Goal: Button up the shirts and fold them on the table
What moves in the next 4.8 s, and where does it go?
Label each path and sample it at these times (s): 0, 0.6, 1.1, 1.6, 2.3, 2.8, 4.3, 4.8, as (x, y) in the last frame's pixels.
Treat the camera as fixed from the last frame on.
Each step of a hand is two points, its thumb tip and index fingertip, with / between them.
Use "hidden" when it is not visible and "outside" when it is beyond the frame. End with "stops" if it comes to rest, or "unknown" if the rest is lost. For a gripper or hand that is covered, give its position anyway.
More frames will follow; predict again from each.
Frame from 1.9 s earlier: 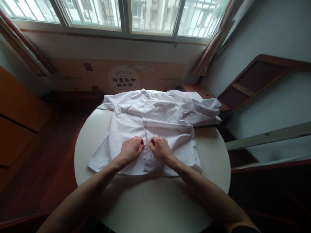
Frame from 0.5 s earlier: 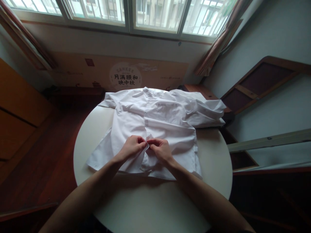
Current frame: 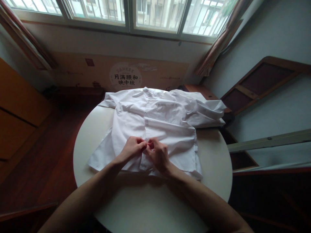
white long-sleeved button-up shirt: (151, 129) (150, 129) (150, 130) (150, 131) (151, 132) (150, 137) (163, 128) (159, 133)
left hand: (147, 144)/(146, 149) (146, 141)/(148, 143) (145, 141)/(147, 139) (148, 142)/(145, 138) (124, 166)/(130, 167) (132, 190)/(136, 189) unknown
right hand: (148, 146)/(148, 145) (150, 144)/(148, 145) (150, 142)/(159, 139) (156, 147)/(157, 144) (190, 168)/(181, 165) (216, 199)/(200, 189) (156, 160)/(148, 144) unknown

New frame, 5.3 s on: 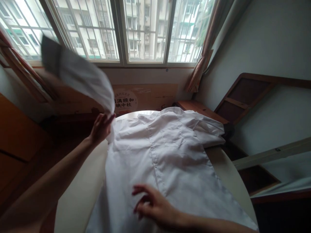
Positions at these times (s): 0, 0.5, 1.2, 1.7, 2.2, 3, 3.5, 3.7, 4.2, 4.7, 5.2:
left hand: (113, 132)/(117, 129) (108, 136)/(110, 133) (98, 139)/(101, 129) unknown
right hand: (151, 181)/(144, 171) (172, 144)/(175, 146) unknown

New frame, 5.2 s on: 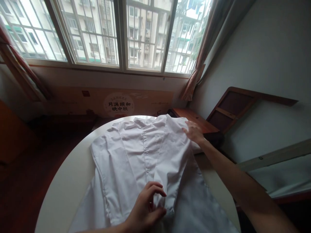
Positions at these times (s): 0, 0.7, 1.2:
left hand: (163, 214)/(165, 200) outside/(169, 218) outside
right hand: (183, 129)/(184, 123) (162, 134)/(166, 127) (159, 128)/(165, 123)

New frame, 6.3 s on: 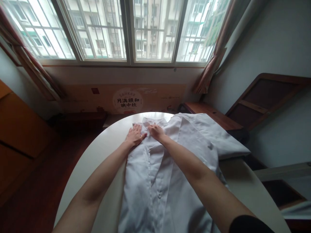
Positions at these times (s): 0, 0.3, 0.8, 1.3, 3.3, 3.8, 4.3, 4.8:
white long-sleeved button-up shirt: (163, 170) (163, 169) (160, 172) (158, 178) (150, 186) (159, 178) (158, 170) (156, 169)
left hand: (147, 134)/(142, 127) (149, 135)/(145, 127) (146, 134)/(141, 125) (165, 160)/(165, 145) (147, 178)/(146, 160) (155, 137)/(156, 134) (159, 121)/(159, 123) (166, 137)/(166, 131)
right hand: (149, 130)/(149, 131) (148, 125)/(147, 124) (159, 141)/(157, 134) (193, 206)/(190, 179) outside (179, 159)/(176, 147) (166, 139)/(167, 132) (165, 131)/(164, 126)

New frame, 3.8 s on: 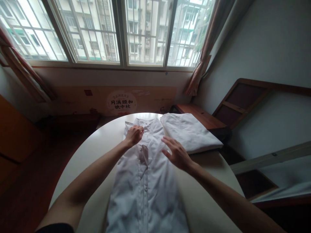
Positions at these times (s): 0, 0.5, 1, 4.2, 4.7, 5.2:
white long-sleeved button-up shirt: (146, 170) (148, 164) (146, 164) (152, 167) (149, 162) (148, 164)
left hand: (144, 134)/(145, 132) (149, 120)/(149, 122) (155, 134)/(155, 130) (129, 132)/(127, 135) (127, 158)/(127, 154) (148, 200)/(149, 174)
right hand: (163, 151)/(161, 142) (154, 136)/(156, 131) (154, 130)/(154, 125) (166, 134)/(165, 133) (170, 140)/(168, 132) (151, 193)/(149, 168)

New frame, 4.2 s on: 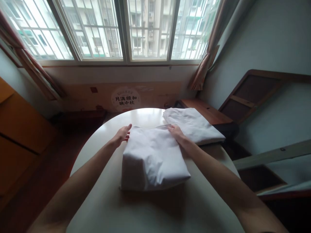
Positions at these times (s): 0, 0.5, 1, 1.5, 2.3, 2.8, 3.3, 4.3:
white long-sleeved button-up shirt: (154, 157) (151, 152) (149, 153) (152, 159) (153, 161) (150, 162) (151, 162) (183, 97)
left hand: (133, 125)/(131, 128) (131, 147)/(131, 144) (150, 184)/(151, 162) (139, 170)/(136, 152) (149, 160)/(146, 149) (146, 139)/(141, 131) (128, 143)/(121, 139) unknown
right hand: (167, 127)/(167, 126) (171, 132)/(169, 125) (152, 178)/(150, 157) (181, 169)/(181, 162) (176, 156)/(174, 147) (150, 139)/(158, 131) (173, 155)/(180, 146) (217, 89)/(208, 96)

